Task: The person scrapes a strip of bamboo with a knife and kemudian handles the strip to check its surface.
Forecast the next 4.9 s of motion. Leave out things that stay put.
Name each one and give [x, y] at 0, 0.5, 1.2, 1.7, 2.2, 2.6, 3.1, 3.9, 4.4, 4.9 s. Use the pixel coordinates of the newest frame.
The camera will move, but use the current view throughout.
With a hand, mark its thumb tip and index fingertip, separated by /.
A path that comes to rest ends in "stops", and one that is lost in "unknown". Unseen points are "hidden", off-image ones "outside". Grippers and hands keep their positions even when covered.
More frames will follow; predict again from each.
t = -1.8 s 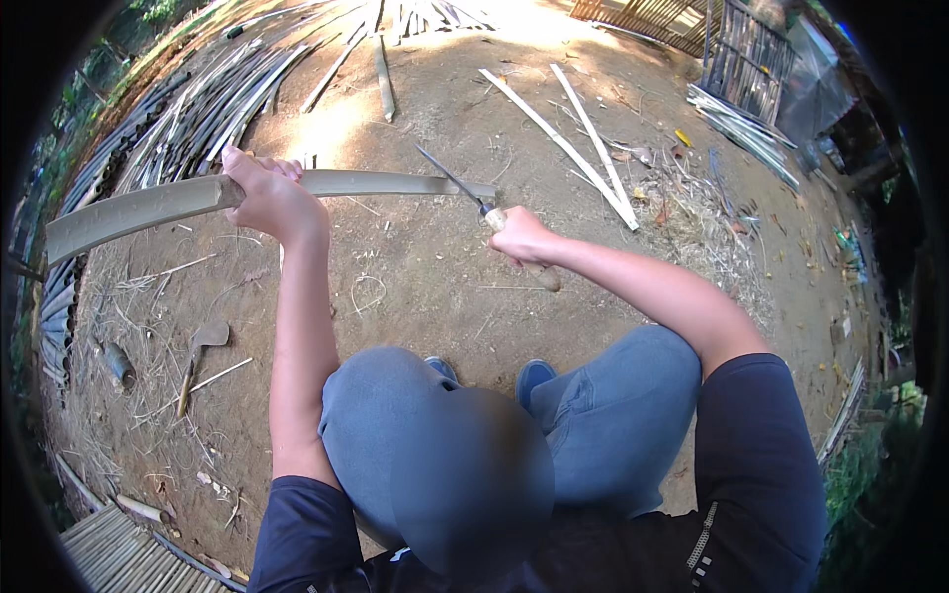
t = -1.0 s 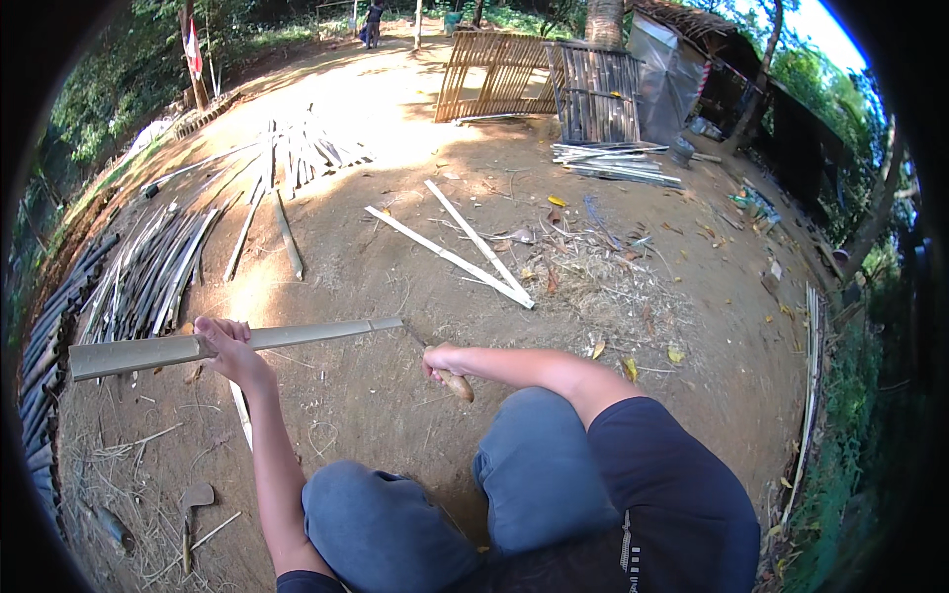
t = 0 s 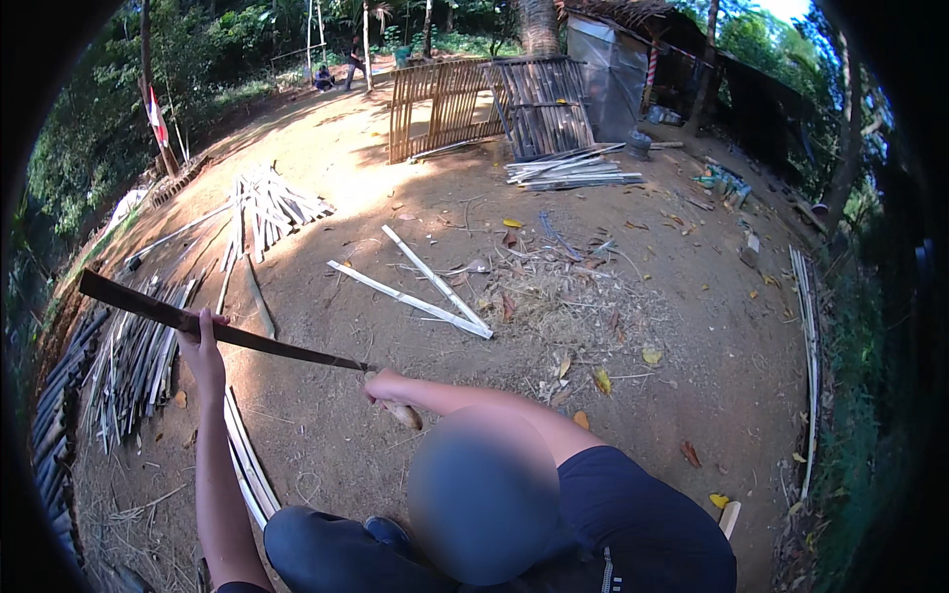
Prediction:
broad knife with wooden handle: [391, 403] [358, 346] [342, 329] [337, 319] [339, 372] [317, 404] [322, 403] [350, 397] [328, 412] [343, 419]
bamboo strip with dark outer skin: [240, 338] [210, 293] [205, 318] [199, 320] [202, 368] [213, 386] [217, 387] [220, 389] [226, 395] [228, 391]
left hand: [201, 309]/[199, 313] [195, 264]/[191, 267] [176, 291]/[173, 298] [187, 291]/[182, 292] [178, 341]/[170, 345] [168, 358]/[178, 379] [168, 362]/[166, 374] [166, 370]/[166, 385] [168, 380]/[178, 396] [178, 355]/[187, 379]
right hand: [367, 397]/[370, 398] [359, 370]/[363, 370] [343, 352]/[348, 350] [339, 340]/[343, 339] [357, 400]/[365, 395] [347, 429]/[346, 423] [347, 433]/[349, 429] [368, 425]/[367, 423] [353, 432]/[355, 429] [359, 444]/[364, 439]

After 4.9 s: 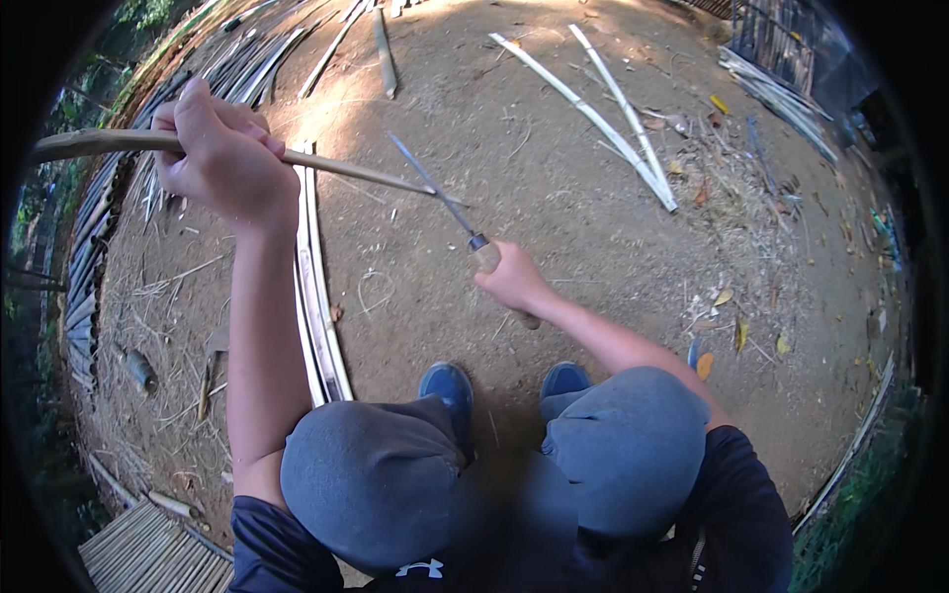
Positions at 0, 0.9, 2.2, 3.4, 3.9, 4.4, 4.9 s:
broad knife with wooden handle: [469, 231] [471, 230] [501, 221] [510, 227] [512, 242] [519, 241] [536, 242]
bamboo strip with dark outer skin: [289, 156] [246, 160] [332, 161] [345, 172] [343, 174] [338, 169] [337, 165]
left hand: [196, 84]/[201, 131] [173, 110]/[196, 141] [267, 100]/[266, 139] [265, 115]/[267, 160] [252, 112]/[260, 151] [254, 113]/[257, 151] [248, 111]/[251, 146]
right hand: [479, 275]/[487, 268] [478, 271]/[483, 265] [514, 274]/[520, 248] [524, 273]/[523, 258] [536, 282]/[532, 273] [528, 282]/[530, 270] [539, 281]/[541, 277]

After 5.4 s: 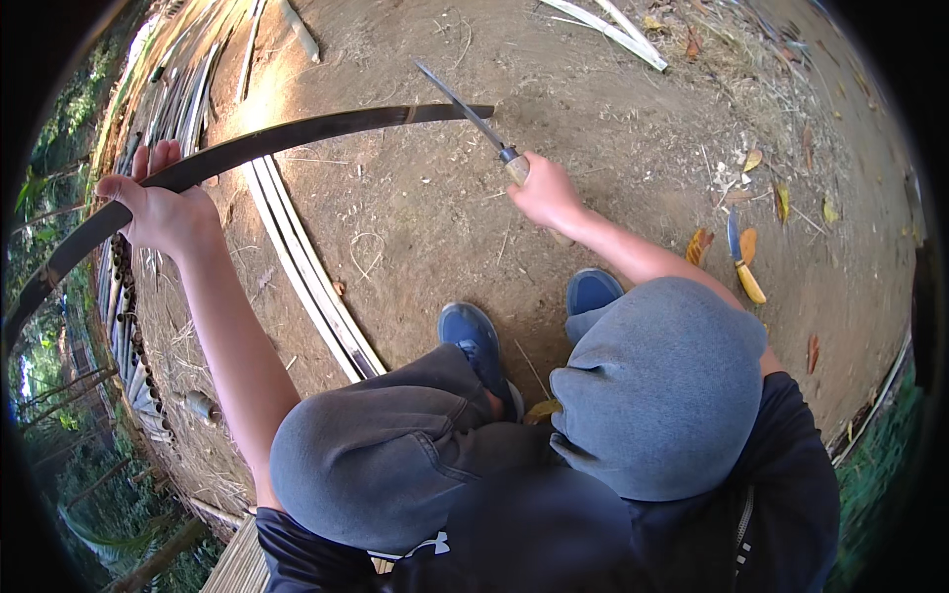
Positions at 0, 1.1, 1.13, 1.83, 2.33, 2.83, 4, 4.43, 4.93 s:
broad knife with wooden handle: [497, 142] [479, 143] [488, 140] [500, 128] [524, 141] [462, 136] [462, 127] [482, 124] [496, 132]
bamboo strip with dark outer skin: [220, 157] [231, 160] [226, 161] [218, 163] [222, 162] [210, 165] [216, 179] [224, 174] [227, 167]
left hand: [95, 191]/[126, 175] [119, 181]/[134, 196] [122, 179]/[135, 192] [129, 173]/[124, 193] [129, 171]/[132, 191] [111, 176]/[124, 187] [124, 191]/[137, 209] [122, 194]/[140, 213] [124, 188]/[135, 203]
right hand: [513, 188]/[520, 177] [509, 183]/[510, 174] [509, 185]/[511, 175] [524, 165]/[527, 156] [543, 179]/[546, 167] [489, 184]/[493, 170] [490, 174]/[488, 165] [502, 166]/[502, 157] [518, 172]/[517, 165]

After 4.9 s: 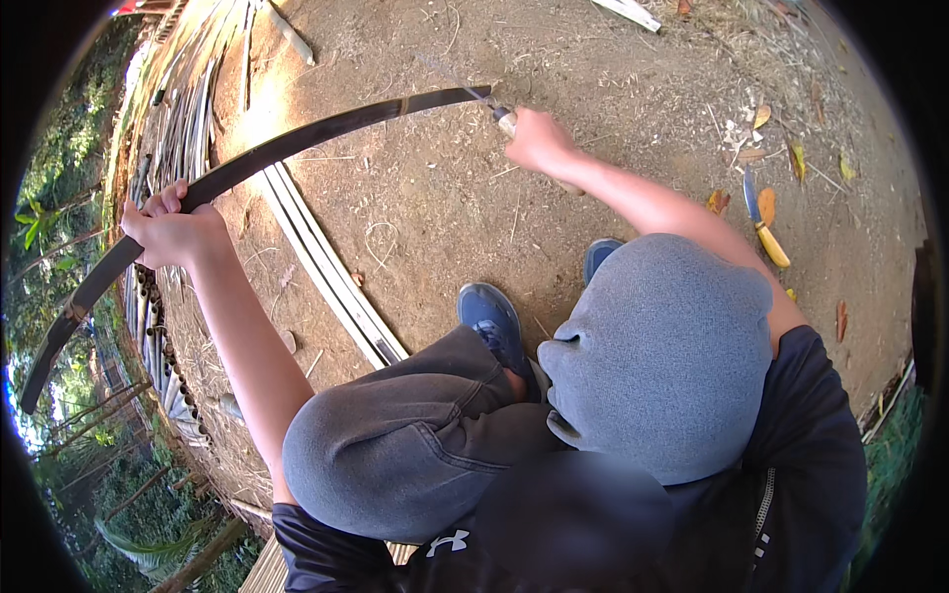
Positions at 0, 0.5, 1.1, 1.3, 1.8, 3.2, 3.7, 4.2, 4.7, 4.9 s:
broad knife with wooden handle: [495, 110] [535, 126] [561, 166] [561, 172] [554, 183] stops
bamboo strip with dark outer skin: [230, 173] [221, 180] [169, 205] [157, 217] [176, 188] [213, 91] [251, 84] [254, 94] [243, 98] [256, 86]
left hand: [132, 205]/[145, 217] [131, 201]/[144, 218] [83, 218]/[107, 227] [72, 245]/[103, 229] [85, 237]/[121, 205] [166, 109]/[171, 94] [176, 99]/[184, 81] [183, 96]/[174, 89] [190, 91]/[186, 85] [213, 77]/[192, 72]
right hand: [522, 148]/[521, 140] [543, 159]/[551, 153] [589, 218]/[592, 185] [582, 214]/[592, 187] [364, 145]/[347, 116] [330, 83]/[331, 99] [340, 78]/[325, 87] [321, 94]/[303, 91] [307, 122]/[297, 94] [318, 98]/[312, 81]

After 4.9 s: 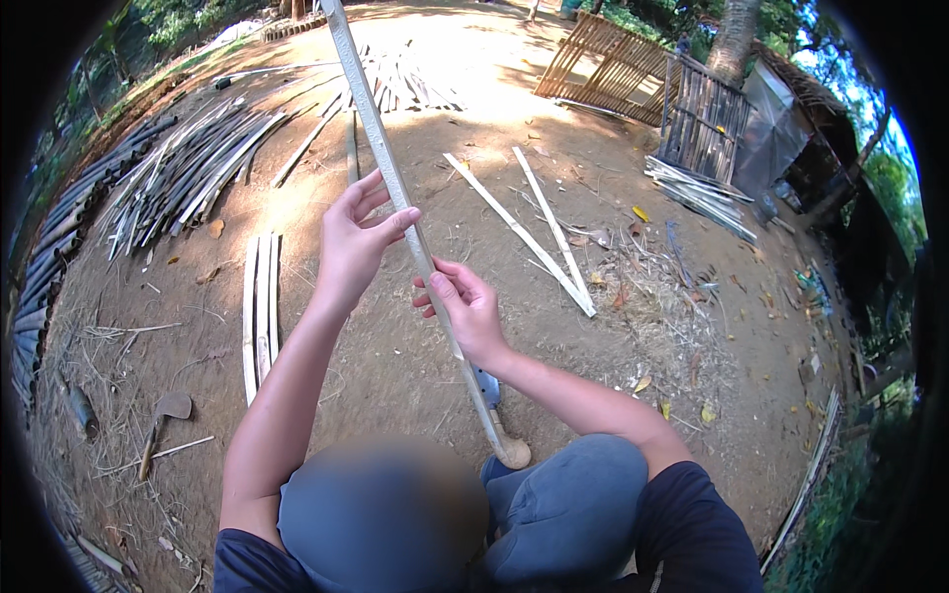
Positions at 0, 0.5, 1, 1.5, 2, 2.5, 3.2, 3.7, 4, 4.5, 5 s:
bamboo strip with dark outer skin: [411, 234] [409, 228] [411, 228] [414, 226] [382, 216] [204, 296] [242, 399] [242, 379] [250, 364] [259, 347] [259, 347]
left hand: [414, 210]/[384, 173] [407, 206]/[381, 171] [409, 205]/[383, 171] [413, 204]/[384, 171] [404, 206]/[396, 204] [217, 237]/[209, 232] [252, 406]/[233, 399] [250, 397]/[238, 395] [264, 387]/[233, 367] [294, 337]/[288, 322] [355, 356]/[355, 350]
right hand: [436, 277]/[427, 258] [446, 270]/[428, 257] [450, 270]/[429, 262] [452, 268]/[431, 262] [409, 283]/[406, 245] [440, 297]/[441, 257] [460, 310]/[461, 278] [453, 316]/[457, 286] [475, 314]/[479, 289] [597, 306]/[598, 298] [579, 307]/[592, 303]

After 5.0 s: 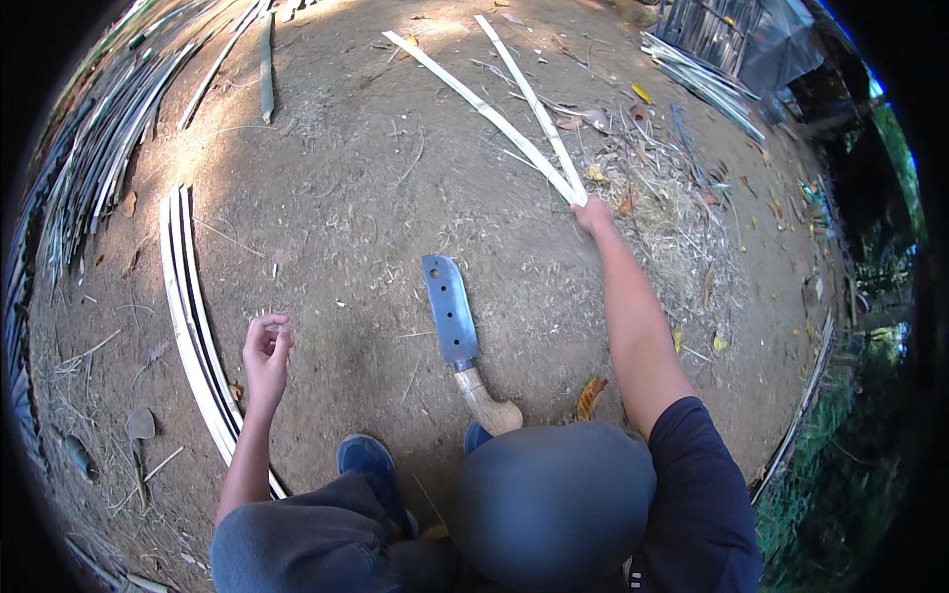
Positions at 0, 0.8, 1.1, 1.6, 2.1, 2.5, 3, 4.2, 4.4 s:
broad knife with wooden handle: [460, 351] [460, 351] [460, 351] [460, 351] [460, 351] [460, 351] [460, 351] [495, 270] [475, 201]
pale bamboo strip: [492, 116] [493, 123] [490, 131] [483, 166] [285, 222] [245, 283] [135, 287] [99, 259] [113, 214]
left hand: [286, 330]/[285, 321] [279, 328]/[278, 323] [283, 333]/[281, 327] [286, 304]/[285, 287] [139, 240]/[183, 205] [79, 325]/[110, 263] [63, 330]/[85, 335] unknown
right hand: [574, 207]/[590, 201] [571, 231]/[583, 208] [579, 243]/[588, 229] [580, 296]/[568, 306] [559, 374]/[543, 376] [536, 349]/[526, 360] [474, 222]/[484, 227] [507, 309]/[511, 287] [485, 259]/[489, 226]

